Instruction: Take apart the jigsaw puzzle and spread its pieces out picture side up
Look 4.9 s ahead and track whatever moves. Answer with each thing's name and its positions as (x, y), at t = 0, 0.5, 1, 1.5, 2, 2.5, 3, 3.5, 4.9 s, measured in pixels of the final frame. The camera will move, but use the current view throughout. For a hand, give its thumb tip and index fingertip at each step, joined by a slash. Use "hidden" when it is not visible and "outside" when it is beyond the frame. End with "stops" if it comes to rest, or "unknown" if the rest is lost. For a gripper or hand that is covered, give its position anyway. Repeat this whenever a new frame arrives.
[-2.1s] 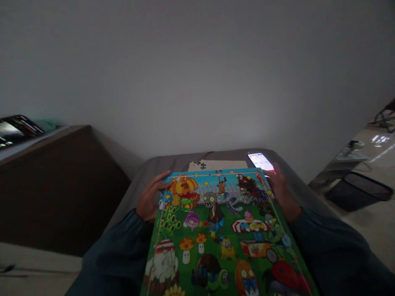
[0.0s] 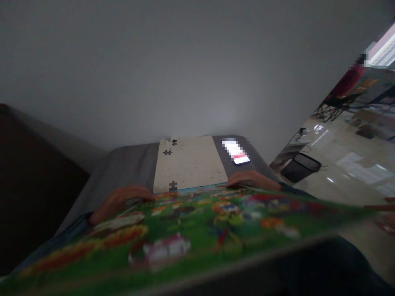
cartoon-printed puzzle board: (193, 222) (199, 245) (197, 239) (196, 234) (199, 246) (197, 243) stops
left hand: (146, 209)/(155, 201) (146, 220)/(159, 208) (144, 207)/(157, 205) (146, 200)/(159, 199) (146, 220)/(158, 218) (147, 212)/(158, 209) (141, 208)/(156, 209) (139, 206)/(156, 207) (142, 205)/(155, 204)
right hand: (235, 194)/(226, 189) (240, 210)/(219, 193) (237, 202)/(224, 198) (233, 196)/(221, 191) (244, 203)/(226, 206) (239, 199)/(223, 201) (239, 196)/(225, 200) (239, 196)/(226, 200) (237, 197)/(227, 194)

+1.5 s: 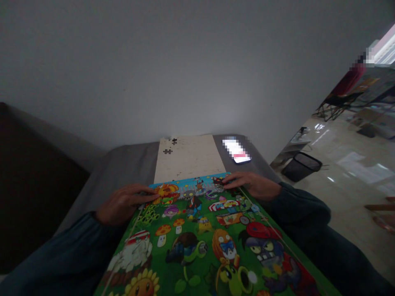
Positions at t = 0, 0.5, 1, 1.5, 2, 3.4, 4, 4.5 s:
cartoon-printed puzzle board: (196, 232) (199, 244) (197, 241) (197, 239) (196, 240) (197, 238) (198, 244) (198, 243)
left hand: (146, 198)/(160, 197) (146, 218)/(158, 216) (147, 210)/(158, 207) (141, 206)/(156, 207) (140, 204)/(156, 205) (142, 203)/(156, 202) (147, 214)/(157, 213) (143, 215)/(158, 212)
right hand: (233, 194)/(222, 189) (244, 201)/(226, 204) (240, 197)/(223, 199) (240, 195)/(225, 198) (239, 194)/(226, 198) (238, 195)/(227, 192) (240, 200)/(227, 203) (245, 210)/(223, 198)

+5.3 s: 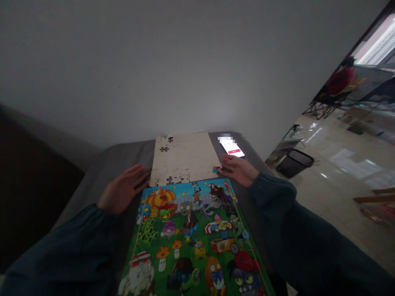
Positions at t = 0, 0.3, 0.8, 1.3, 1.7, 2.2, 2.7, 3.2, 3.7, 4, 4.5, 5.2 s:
left hand: (138, 173)/(142, 167) (149, 167)/(154, 162) (151, 159)/(154, 149) (148, 159)/(154, 146) (169, 177)/(160, 153) (151, 178)/(145, 166) (164, 185)/(164, 189) (165, 187)/(167, 178) (163, 180)/(160, 180) (149, 148)/(145, 155) (171, 175)/(168, 178) (158, 149)/(155, 146)
right hand: (225, 162)/(225, 156) (220, 159)/(221, 156) (209, 154)/(208, 150) (216, 156)/(216, 152) (207, 168)/(207, 150) (200, 187)/(195, 180) (191, 191)/(184, 183) (200, 184)/(195, 180) (196, 173)/(196, 174) (203, 124)/(202, 128) (201, 174)/(203, 175) (201, 140)/(202, 136)

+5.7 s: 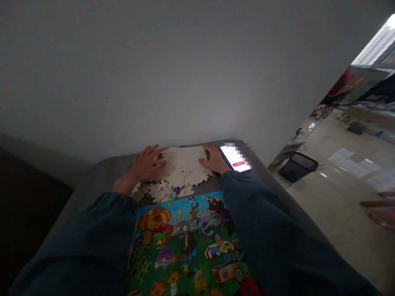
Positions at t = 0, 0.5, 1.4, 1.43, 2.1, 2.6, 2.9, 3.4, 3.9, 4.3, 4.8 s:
bunch of jigsaw pieces: (180, 170) (186, 169) (184, 183) (183, 183) (183, 182) (171, 184) (172, 187) (179, 186) (178, 191) (182, 186) (179, 187)
left hand: (165, 160)/(163, 150) (174, 162)/(173, 150) (162, 183)/(168, 179) (162, 183)/(168, 178) (165, 184)/(167, 171) (153, 170)/(159, 157) (152, 166)/(155, 150) (168, 182)/(169, 167) (160, 166)/(161, 157) (176, 185)/(171, 170) (167, 175)/(170, 167)
right hand: (201, 158)/(202, 147) (199, 161)/(201, 142) (201, 181)/(195, 176) (200, 180)/(194, 175) (202, 176)/(203, 157) (197, 180)/(198, 165) (201, 175)/(196, 167) (196, 181)/(195, 167) (202, 171)/(195, 163) (194, 184)/(196, 169) (198, 173)/(192, 172)

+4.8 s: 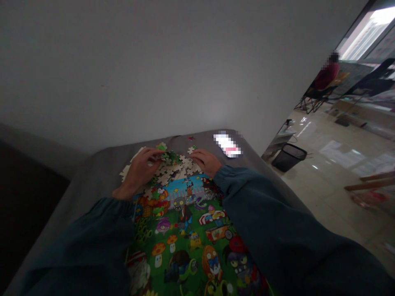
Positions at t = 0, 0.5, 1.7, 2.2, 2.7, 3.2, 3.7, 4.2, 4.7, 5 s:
left hand: (163, 159)/(165, 153) (173, 170)/(167, 154) (174, 172)/(168, 154) (173, 169)/(172, 154) (166, 161)/(162, 152) (175, 170)/(174, 155) (167, 157)/(166, 150) (177, 166)/(177, 161) (170, 161)/(175, 155) (172, 167)/(176, 163)
right hand: (192, 159)/(186, 159) (186, 174)/(185, 161) (186, 171)/(186, 154) (187, 171)/(183, 163) (192, 161)/(187, 154) (184, 172)/(181, 158) (191, 155)/(186, 152) (185, 163)/(180, 158) (188, 160)/(185, 159) (185, 166)/(185, 166)

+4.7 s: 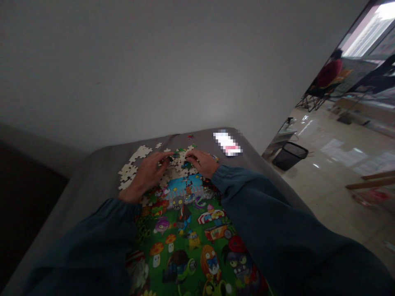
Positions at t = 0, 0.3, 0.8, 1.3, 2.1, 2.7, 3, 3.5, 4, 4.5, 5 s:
left hand: (169, 160)/(174, 154) (171, 166)/(175, 161) (173, 165)/(175, 163) (178, 167)/(177, 168) (174, 176)/(170, 160) (166, 157)/(165, 150) (180, 174)/(174, 156) (172, 166)/(176, 155) (181, 173)/(178, 162) (175, 166)/(178, 163) (175, 164)/(177, 161)
right hand: (187, 158)/(184, 158) (184, 165)/(184, 165) (186, 160)/(186, 161) (184, 162)/(186, 162) (186, 167)/(187, 153) (192, 155)/(185, 150) (184, 168)/(184, 156) (187, 162)/(180, 159) (183, 169)/(181, 155) (186, 163)/(180, 163) (183, 168)/(182, 164)

